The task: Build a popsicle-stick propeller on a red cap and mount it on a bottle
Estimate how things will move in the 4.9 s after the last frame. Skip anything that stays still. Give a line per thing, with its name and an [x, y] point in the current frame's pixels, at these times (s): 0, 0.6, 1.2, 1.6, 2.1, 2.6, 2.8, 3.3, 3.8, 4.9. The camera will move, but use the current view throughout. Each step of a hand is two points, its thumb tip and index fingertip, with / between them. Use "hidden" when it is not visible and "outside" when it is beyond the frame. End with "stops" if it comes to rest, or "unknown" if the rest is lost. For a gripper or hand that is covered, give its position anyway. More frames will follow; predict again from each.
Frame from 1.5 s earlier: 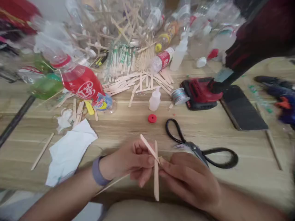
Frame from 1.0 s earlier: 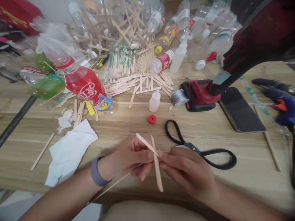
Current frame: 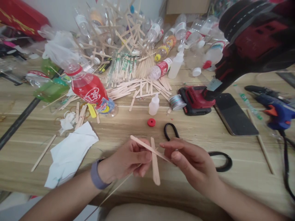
crossed popsicle-stick propeller on a skewer: [154, 152] [153, 152] [153, 156] stops
right hand: [169, 152]/[159, 148] [160, 160]/[157, 159] [162, 165]/[158, 169] stops

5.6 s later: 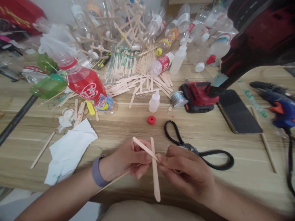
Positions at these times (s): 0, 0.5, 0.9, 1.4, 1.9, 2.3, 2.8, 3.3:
crossed popsicle-stick propeller on a skewer: [154, 156] [154, 156] [154, 156] [154, 156] [155, 149] [154, 150] [156, 140] [145, 136]
left hand: [155, 155]/[150, 161] [155, 156]/[149, 161] [155, 156]/[150, 162] [154, 156]/[150, 162] [153, 150]/[153, 160] [151, 149]/[151, 164] [152, 141]/[157, 154] [139, 143]/[139, 158]
right hand: [163, 165]/[157, 169] [163, 166]/[158, 169] [162, 165]/[158, 171] [162, 166]/[158, 170] [163, 158]/[159, 157] [160, 155]/[154, 153] [182, 151]/[159, 149] [198, 150]/[187, 144]

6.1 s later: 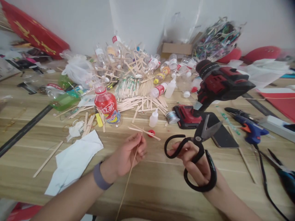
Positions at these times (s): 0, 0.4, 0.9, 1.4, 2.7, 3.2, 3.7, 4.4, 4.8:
crossed popsicle-stick propeller on a skewer: [142, 131] [151, 142] [155, 149] [158, 154] [160, 158] [161, 159] [161, 158] [162, 158] [160, 155]
black-handled scissors: [198, 142] [190, 148] [179, 156] [172, 160] [172, 162] [172, 164] [172, 164] [174, 163] [184, 149]
left hand: [144, 135]/[143, 144] [149, 143]/[149, 155] [152, 150]/[152, 164] [155, 153]/[154, 169] [160, 158]/[157, 172] [161, 160]/[159, 173] [160, 158]/[158, 173] [161, 158]/[158, 172] [159, 155]/[157, 169]
right hand: [185, 158]/[187, 161] [179, 150]/[177, 141] [174, 160]/[168, 156] [172, 169]/[163, 160] [171, 173]/[164, 161] [171, 167]/[166, 166] [165, 169]/[165, 167] [171, 167]/[165, 141] [172, 151]/[173, 138]

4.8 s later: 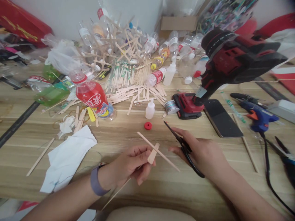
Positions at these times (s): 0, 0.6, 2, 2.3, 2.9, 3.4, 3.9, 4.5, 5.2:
crossed popsicle-stick propeller on a skewer: [156, 150] [157, 153] [157, 164] [157, 166] [158, 167] [158, 168] [159, 167] [158, 164] [159, 168]
black-handled scissors: [183, 143] [172, 135] stops
left hand: [154, 151]/[152, 165] [156, 153]/[156, 166] [160, 166]/[159, 179] [160, 165]/[158, 180] [160, 165]/[159, 184] [161, 165]/[160, 183] [160, 164]/[160, 183] [160, 163]/[161, 177] [160, 166]/[157, 186]
right hand: [170, 145]/[171, 130] [171, 146]/[166, 148] [163, 170]/[155, 156] [163, 173]/[155, 158] [161, 175]/[156, 163] [164, 176]/[156, 161] [165, 176]/[156, 160] [167, 175]/[154, 157] [165, 184]/[155, 161]

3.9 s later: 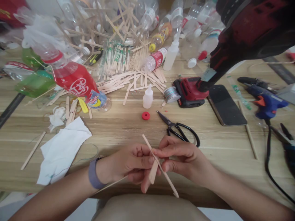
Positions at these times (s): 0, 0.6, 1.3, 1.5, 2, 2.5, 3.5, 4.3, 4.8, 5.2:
crossed popsicle-stick propeller on a skewer: [156, 160] [156, 157] [157, 161] [157, 162] [156, 163] [156, 165] [157, 168] stops
left hand: [158, 157]/[158, 174] [158, 155]/[159, 169] [158, 158]/[155, 178] [157, 159]/[154, 180] [156, 160]/[154, 180] [157, 162]/[156, 183] [156, 165]/[156, 186] [156, 166]/[152, 186] [156, 164]/[153, 186] [154, 164]/[154, 183]
right hand: [163, 169]/[154, 153] [166, 169]/[151, 150] [163, 177]/[153, 154] [165, 178]/[154, 154] [164, 180]/[153, 156] [166, 182]/[154, 160] [165, 186]/[153, 163] stops

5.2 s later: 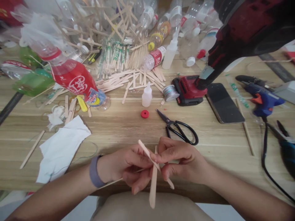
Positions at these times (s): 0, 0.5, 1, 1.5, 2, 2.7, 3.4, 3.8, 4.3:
crossed popsicle-stick propeller on a skewer: [155, 164] [155, 164] [155, 159] [155, 161] [155, 160] [156, 161] [155, 160] [155, 160] [151, 148]
left hand: [153, 161]/[152, 179] [154, 160]/[152, 181] [155, 157]/[154, 179] [156, 158]/[155, 180] [158, 159]/[155, 181] [158, 160]/[156, 181] [157, 158]/[156, 181] [158, 161]/[155, 181] [154, 147]/[153, 159]
right hand: [164, 181]/[152, 157] [165, 182]/[152, 157] [164, 174]/[151, 152] [163, 178]/[152, 154] [164, 177]/[150, 153] [163, 177]/[151, 154] [165, 177]/[150, 154] [164, 177]/[150, 153] [167, 155]/[155, 137]

